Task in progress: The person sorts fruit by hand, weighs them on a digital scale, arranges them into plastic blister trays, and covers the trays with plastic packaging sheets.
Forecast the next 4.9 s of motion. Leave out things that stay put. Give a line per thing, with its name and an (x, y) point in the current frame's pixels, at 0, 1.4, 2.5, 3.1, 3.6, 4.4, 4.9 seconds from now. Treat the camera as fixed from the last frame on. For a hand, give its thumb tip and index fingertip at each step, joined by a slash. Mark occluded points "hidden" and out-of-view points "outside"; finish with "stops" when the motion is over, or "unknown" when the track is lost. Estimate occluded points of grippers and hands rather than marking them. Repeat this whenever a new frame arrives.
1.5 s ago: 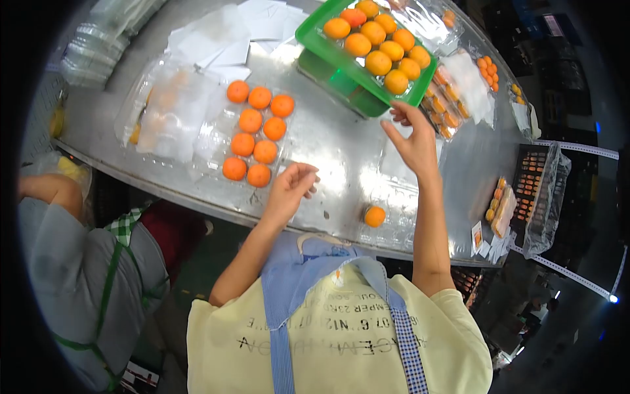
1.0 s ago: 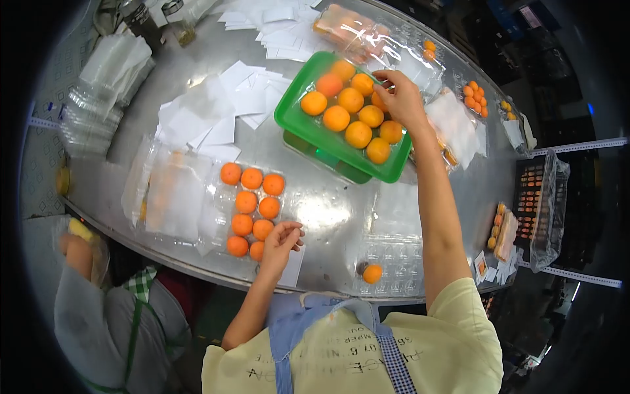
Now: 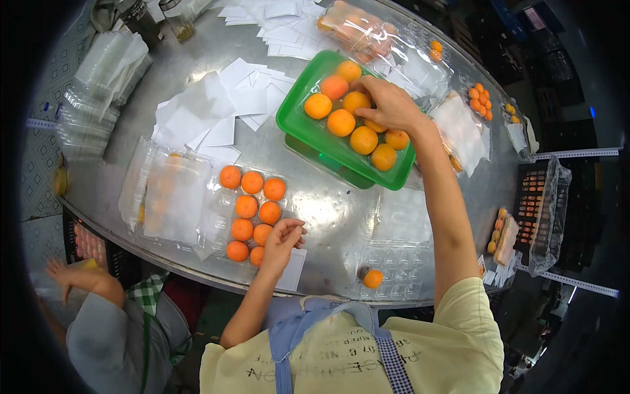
orange fruit with green calyx: hidden hidden (389, 101) (419, 180) (408, 262) (387, 276) (398, 284)
open clear blister tray: (398, 271) (398, 271) (398, 271) (398, 271) (398, 271) (391, 276) (408, 282)
right hand: (362, 109)/(360, 89) (362, 108)/(361, 88) (387, 109)/(395, 94) (437, 171)/(414, 165) (403, 263)/(405, 255) (388, 290)/(397, 275) (404, 299)/(413, 282)

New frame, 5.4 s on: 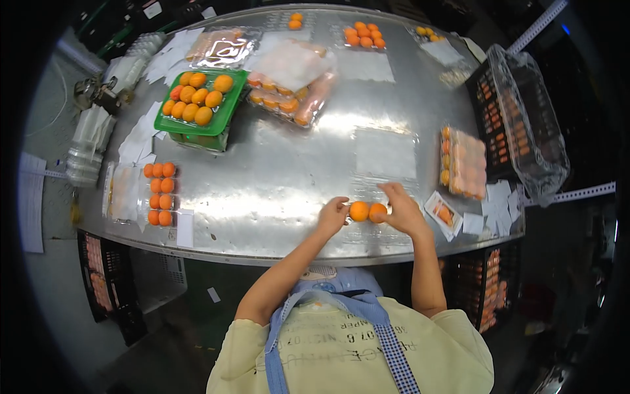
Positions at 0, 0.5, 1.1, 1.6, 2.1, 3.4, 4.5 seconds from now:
clear clamshell pack of fruit: (290, 69) (284, 67) (278, 74) (307, 91) (341, 123) (273, 202) (268, 209)
clear clamshell pack of fruit: (295, 97) (295, 97) (295, 97) (275, 82) (298, 86) stops
white packaging sheet: (292, 64) (284, 58) (277, 63) (316, 78) (349, 121) (383, 144) (383, 144)
left hand: (347, 207)/(347, 201) (286, 193)/(289, 188) (277, 174)/(277, 170) (250, 95)/(245, 96) (273, 105)/(259, 107) (246, 209)/(246, 202) (257, 180)/(260, 176)
right hand: (374, 212)/(378, 185) (291, 74)/(305, 78) (290, 70)/(294, 69) (332, 97)/(331, 95) (366, 145)/(366, 146) (320, 193)/(329, 179) (279, 244)/(281, 242)

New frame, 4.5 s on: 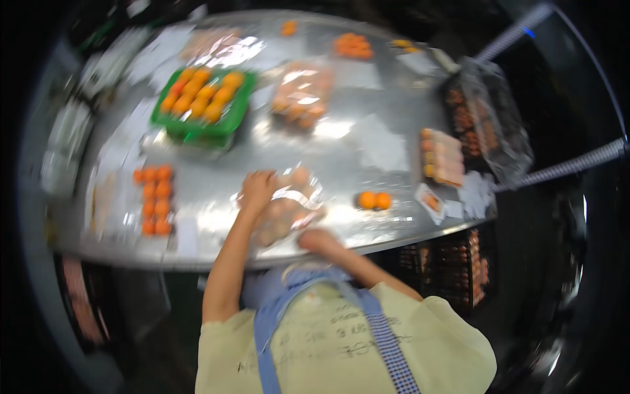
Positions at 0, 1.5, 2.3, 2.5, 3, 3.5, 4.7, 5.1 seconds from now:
clear clamshell pack of fruit: (282, 207) (291, 205) (284, 195) (287, 200) (293, 204) (299, 208) (295, 204) (296, 204)
left hand: (274, 178)/(274, 174) (249, 230)/(243, 224) (302, 211)/(294, 194) (298, 206)/(296, 198) (305, 208)/(305, 206) (311, 182)/(317, 189) (228, 233)/(230, 229) (220, 241)/(223, 236)
right hand: (300, 239)/(298, 238) (246, 238)/(239, 229) (255, 197)/(247, 186) (315, 204)/(312, 189) (328, 235)/(332, 233) (333, 237)/(338, 234) (295, 216)/(298, 206) (268, 237)/(263, 218)

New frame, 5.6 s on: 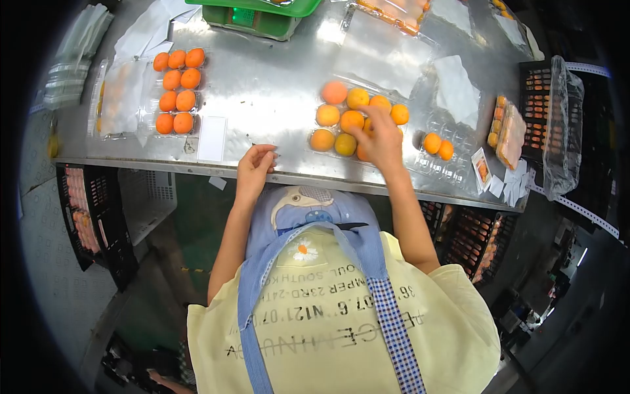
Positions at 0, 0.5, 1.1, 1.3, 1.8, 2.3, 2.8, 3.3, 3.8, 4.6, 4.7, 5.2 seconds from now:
dull yellow fruit: (322, 140) (322, 140) (322, 140) (322, 140) (322, 139) (285, 132) (294, 147) (229, 111) (246, 136) (325, 140) stops
left hand: (271, 153)/(274, 148) (272, 151)/(275, 146) (258, 141)/(263, 137) (254, 145)/(260, 141) (251, 137)/(257, 132) (275, 115)/(294, 123) (294, 143)/(298, 136) (228, 119)/(236, 98) (249, 145)/(251, 125) (328, 142)/(328, 126) (325, 138)/(325, 123) (281, 124)/(284, 119)
right hand: (352, 129)/(361, 111) (358, 134)/(359, 113) (354, 130)/(369, 113) (352, 131)/(361, 113) (320, 150)/(329, 127) (297, 147)/(308, 118) (291, 162)/(301, 131) (303, 150)/(307, 131) (326, 150)/(328, 137) (400, 152)/(403, 147) (407, 146)/(411, 141) (335, 99)/(343, 83)

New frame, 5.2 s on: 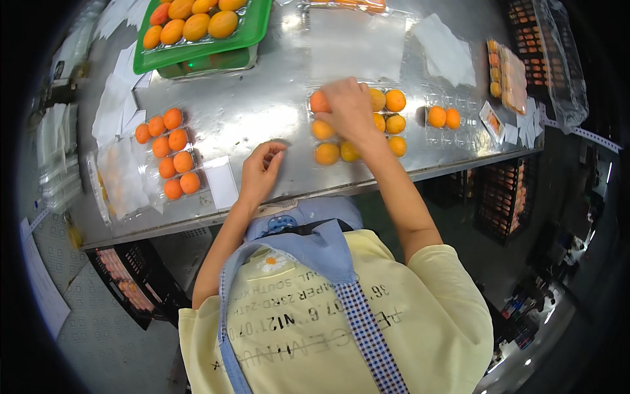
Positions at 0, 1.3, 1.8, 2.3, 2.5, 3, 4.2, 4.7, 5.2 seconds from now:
reddish-orange fruit: (321, 101) (292, 155) (299, 143) (569, 60) hidden hidden hidden hidden hidden
bright yellow-orange fruit: (395, 100) (395, 100) (395, 100) (395, 100) (395, 100) (395, 100) (413, 122) (319, 144) (276, 168)
left hand: (281, 155)/(282, 148) (266, 136)/(301, 142) (271, 133)/(296, 128) (297, 151)/(299, 143) (296, 150)/(292, 140) (311, 150)/(309, 137) (358, 151)/(351, 124) (294, 143)/(329, 125) (227, 167)/(286, 164)
right hand: (323, 111)/(325, 92) (292, 141)/(284, 138) (293, 162)/(295, 127) (567, 69)/(558, 61) (563, 61)/(556, 52) (424, 117)/(423, 107) (414, 132)/(408, 110) (369, 138)/(357, 139) (279, 192)/(270, 152)

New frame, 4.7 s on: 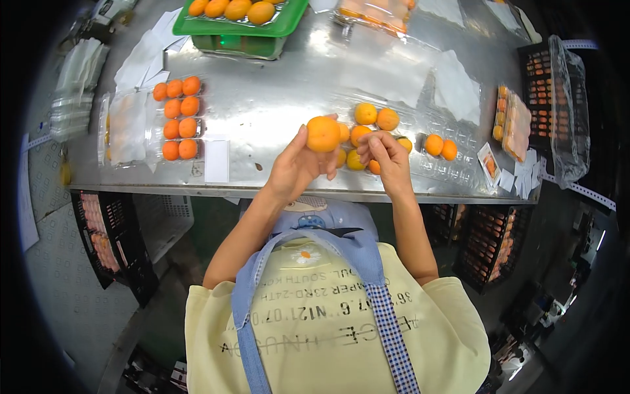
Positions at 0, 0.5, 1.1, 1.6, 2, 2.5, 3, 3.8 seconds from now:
bright yellow-orange fruit: (323, 134) (279, 145) (234, 127) (239, 114) (246, 115) (243, 110) (508, 74) hidden
left hand: (301, 123)/(336, 119) (235, 129)/(288, 144) (213, 110)/(247, 122) (218, 97)/(247, 117) (231, 98)/(253, 112) (227, 103)/(242, 94) (273, 120)/(288, 122) (283, 141)/(293, 142)
right hand: (371, 140)/(359, 140) (275, 167)/(277, 129) (240, 148)/(242, 112) (234, 127)/(240, 97) (255, 106)/(255, 98) (255, 114)/(262, 95) (514, 78)/(500, 73) (411, 148)/(415, 136)

